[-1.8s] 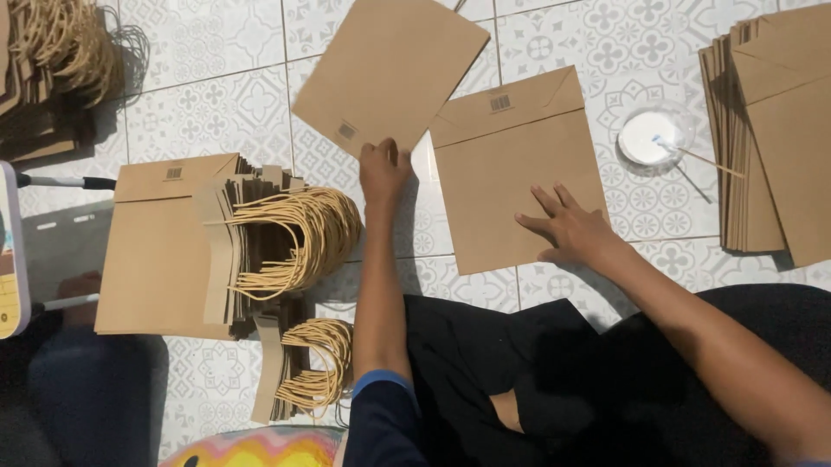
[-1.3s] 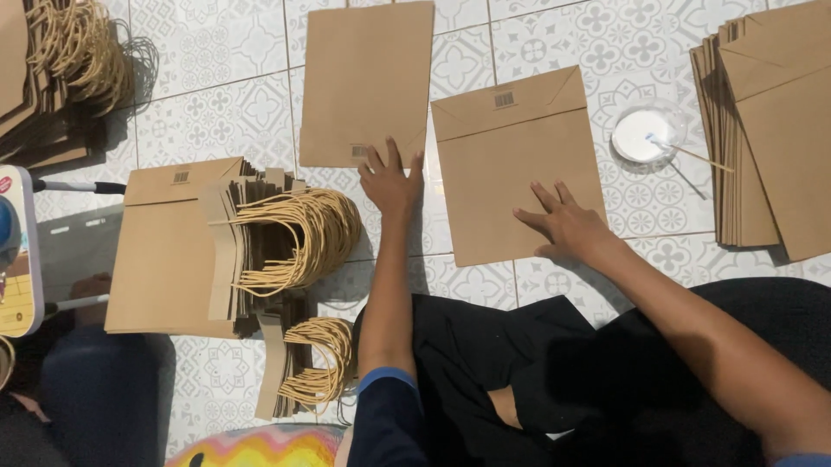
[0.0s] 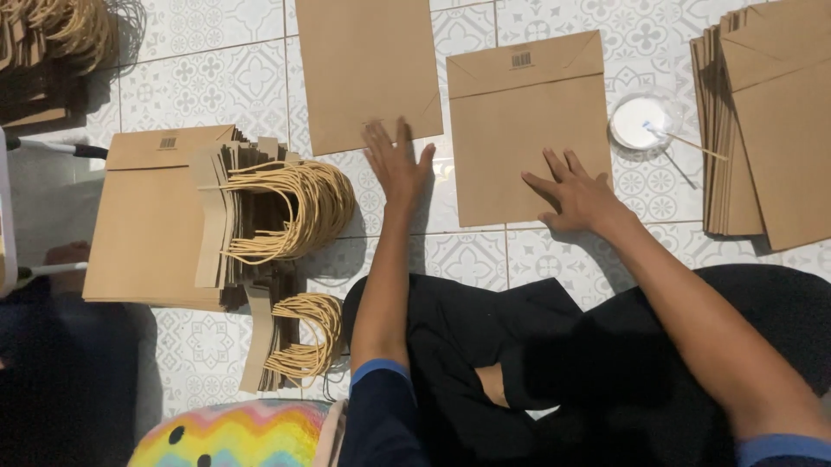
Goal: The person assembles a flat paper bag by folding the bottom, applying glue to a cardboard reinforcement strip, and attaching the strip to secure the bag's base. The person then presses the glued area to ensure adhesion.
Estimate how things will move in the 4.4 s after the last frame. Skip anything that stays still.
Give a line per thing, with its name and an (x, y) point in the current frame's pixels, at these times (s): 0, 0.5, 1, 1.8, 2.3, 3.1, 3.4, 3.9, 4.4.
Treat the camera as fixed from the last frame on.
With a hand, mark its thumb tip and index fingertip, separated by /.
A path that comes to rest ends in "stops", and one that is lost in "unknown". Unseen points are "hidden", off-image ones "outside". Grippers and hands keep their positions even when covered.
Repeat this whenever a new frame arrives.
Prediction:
flat brown paper bag with folded bottom flap: (530, 128) (514, 108) (505, 105) (515, 75) stops
left hand: (432, 145)/(399, 117) (492, 196)/(482, 165) (482, 193)/(477, 161) (494, 227)/(489, 200) (275, 205)/(265, 196) (217, 208)/(204, 200) (218, 206)/(204, 202) (219, 206)/(202, 201) (217, 207)/(194, 199)
right hand: (544, 217)/(526, 178) (552, 166)/(556, 149) (618, 133)/(615, 144) (528, 171)/(533, 142) (515, 185)/(513, 168) (499, 177)/(501, 171) (501, 181)/(500, 173) stops

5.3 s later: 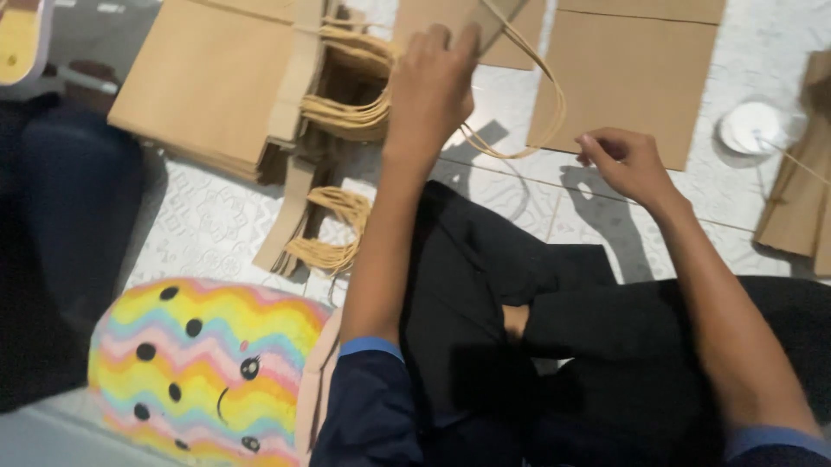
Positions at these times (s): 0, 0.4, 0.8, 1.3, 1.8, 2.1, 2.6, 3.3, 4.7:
cardboard strip with twine handle: (491, 26) (589, 79) (495, 79) (638, 89) (625, 104) (636, 120) (631, 104) (632, 106) (634, 120)
cardboard strip with twine handle: hidden (587, 84) (496, 84) (496, 95) stops
thin wooden glue brush: (793, 160) (793, 160) (793, 160) (793, 160) (793, 160) (793, 160) (781, 161) (765, 163) (788, 148)
left hand: (458, 65)/(466, 36) (564, 95)/(584, 75) (485, 100)/(501, 65) (612, 106)/(657, 60) (568, 89)/(596, 93) (584, 107)/(604, 127) (581, 104)/(593, 127) (579, 107)/(593, 130) (593, 116)/(593, 125)
right hand: (586, 143)/(582, 148) (605, 127)/(597, 136) (582, 157)/(577, 152) (648, 116)/(627, 123) (655, 123)/(637, 134) (685, 113)/(661, 107) (768, 141)/(758, 162) (736, 160)/(765, 157) (812, 142)/(813, 140)

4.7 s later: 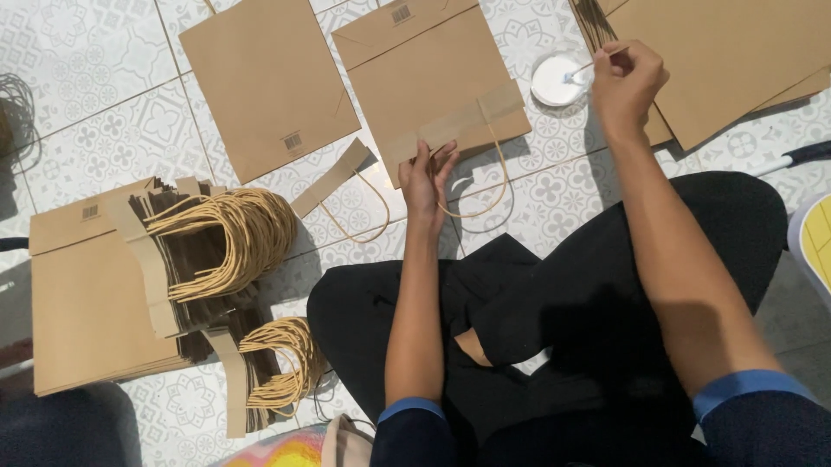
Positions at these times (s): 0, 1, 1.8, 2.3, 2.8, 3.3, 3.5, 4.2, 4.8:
cardboard strip with twine handle: (454, 125) (455, 113) (463, 111) stops
thin wooden glue brush: (595, 64) (588, 64) (505, 93) (505, 96) (509, 93) (520, 81) (500, 97) (482, 107) (473, 114)
left hand: (419, 144)/(428, 146) (423, 145)/(441, 148) (431, 144)/(453, 149) (433, 144)/(455, 144) (434, 144)/(448, 130) (431, 142)/(443, 128) (434, 143)/(446, 131) (441, 144)/(451, 131) (442, 146)/(446, 129)
right hand: (602, 56)/(601, 56) (595, 56)/(594, 51) (516, 87)/(519, 75) (512, 91)/(517, 80) (516, 89)/(520, 79) (532, 75)/(536, 67) (508, 92)/(512, 82) (492, 105)/(496, 93) (481, 112)/(487, 99)

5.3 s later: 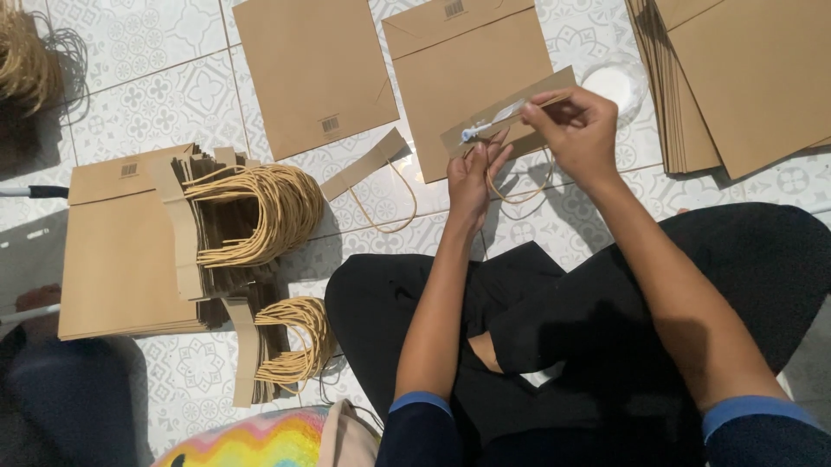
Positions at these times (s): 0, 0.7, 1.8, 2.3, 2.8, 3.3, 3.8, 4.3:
cardboard strip with twine handle: (506, 112) (504, 110) (500, 110) (499, 109) (497, 110) (498, 110) (495, 110) (487, 108)
thin wooden glue brush: (517, 114) (560, 88) (566, 85) (522, 111) (562, 85) (523, 107) (547, 92) (617, 55)
left hand: (480, 144)/(488, 130) (477, 144)/(483, 128) (475, 143)/(482, 128) (474, 144)/(480, 126) (472, 144)/(477, 126) (474, 145)/(481, 128) (472, 145)/(474, 127) (463, 146)/(462, 124)
right hand: (525, 114)/(532, 104) (572, 83)/(577, 78) (575, 85)/(579, 78) (534, 111)/(540, 101) (569, 86)/(575, 79) (533, 107)/(539, 98) (560, 90)/(567, 80) (634, 51)/(649, 39)

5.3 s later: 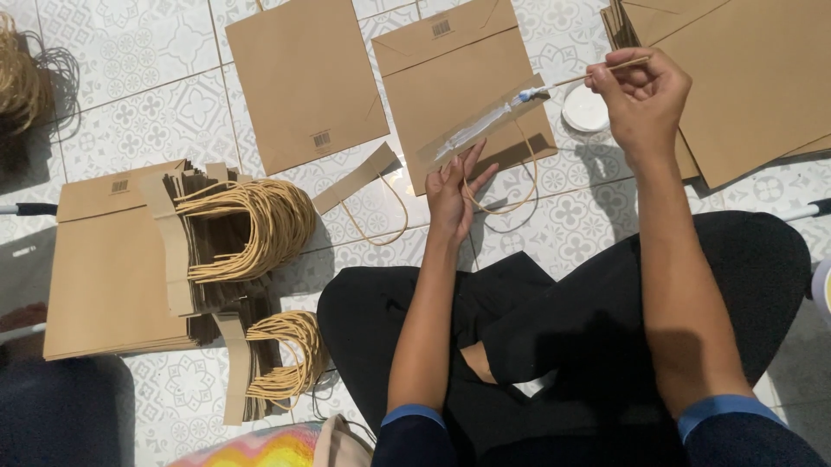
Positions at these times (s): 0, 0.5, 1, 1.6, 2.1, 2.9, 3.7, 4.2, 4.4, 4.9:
thin wooden glue brush: (584, 78) (568, 86) (564, 88) (627, 79) (622, 89) (566, 90) (585, 78) (579, 78) (544, 97) (561, 88)
right hand: (595, 72)/(611, 59) (581, 77)/(595, 70) (574, 80)/(585, 76) (628, 78)/(629, 73) (629, 82)/(632, 76) (575, 86)/(588, 73) (594, 71)/(609, 63) (588, 73)/(604, 61) (554, 92)/(564, 79) (570, 83)/(582, 74)

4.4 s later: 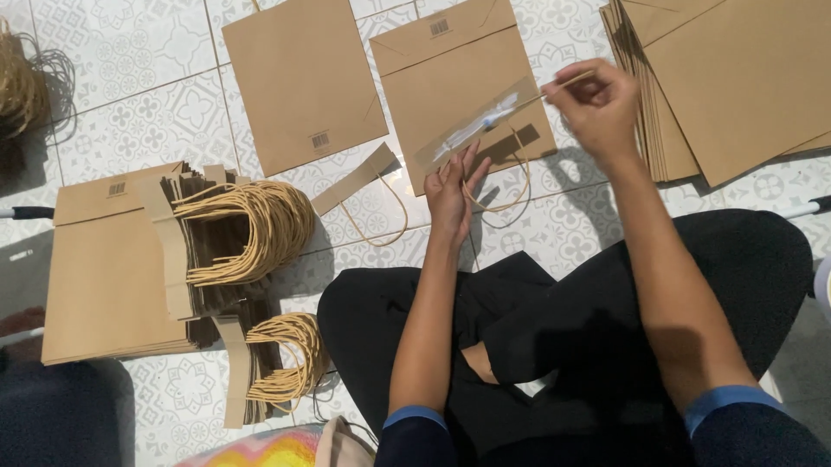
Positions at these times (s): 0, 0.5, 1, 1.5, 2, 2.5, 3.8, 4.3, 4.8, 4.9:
cardboard strip with twine handle: (478, 123) (477, 123) (480, 124) (481, 124) (482, 125) (479, 122) (472, 119) (479, 116) (589, 79) (582, 75)
thin wooden glue brush: (539, 96) (556, 88) (490, 129) (498, 122) (488, 133) (504, 121) (620, 124) stops
left hand: (456, 157)/(455, 141) (455, 158)/(457, 144) (462, 156)/(457, 140) (462, 157)/(460, 144) (467, 154)/(466, 138) (459, 155)/(467, 144) (451, 154)/(452, 141) (449, 149)/(453, 148) (466, 183)/(440, 156) (468, 185)/(440, 162)
right hand: (548, 92)/(558, 79) (565, 82)/(576, 73) (490, 128)/(499, 117) (504, 115)/(514, 108) (497, 119)/(505, 110) (518, 113)/(526, 102) (621, 90)/(634, 66) (523, 124)/(509, 133) (528, 127)/(527, 128) (524, 124)/(523, 126)

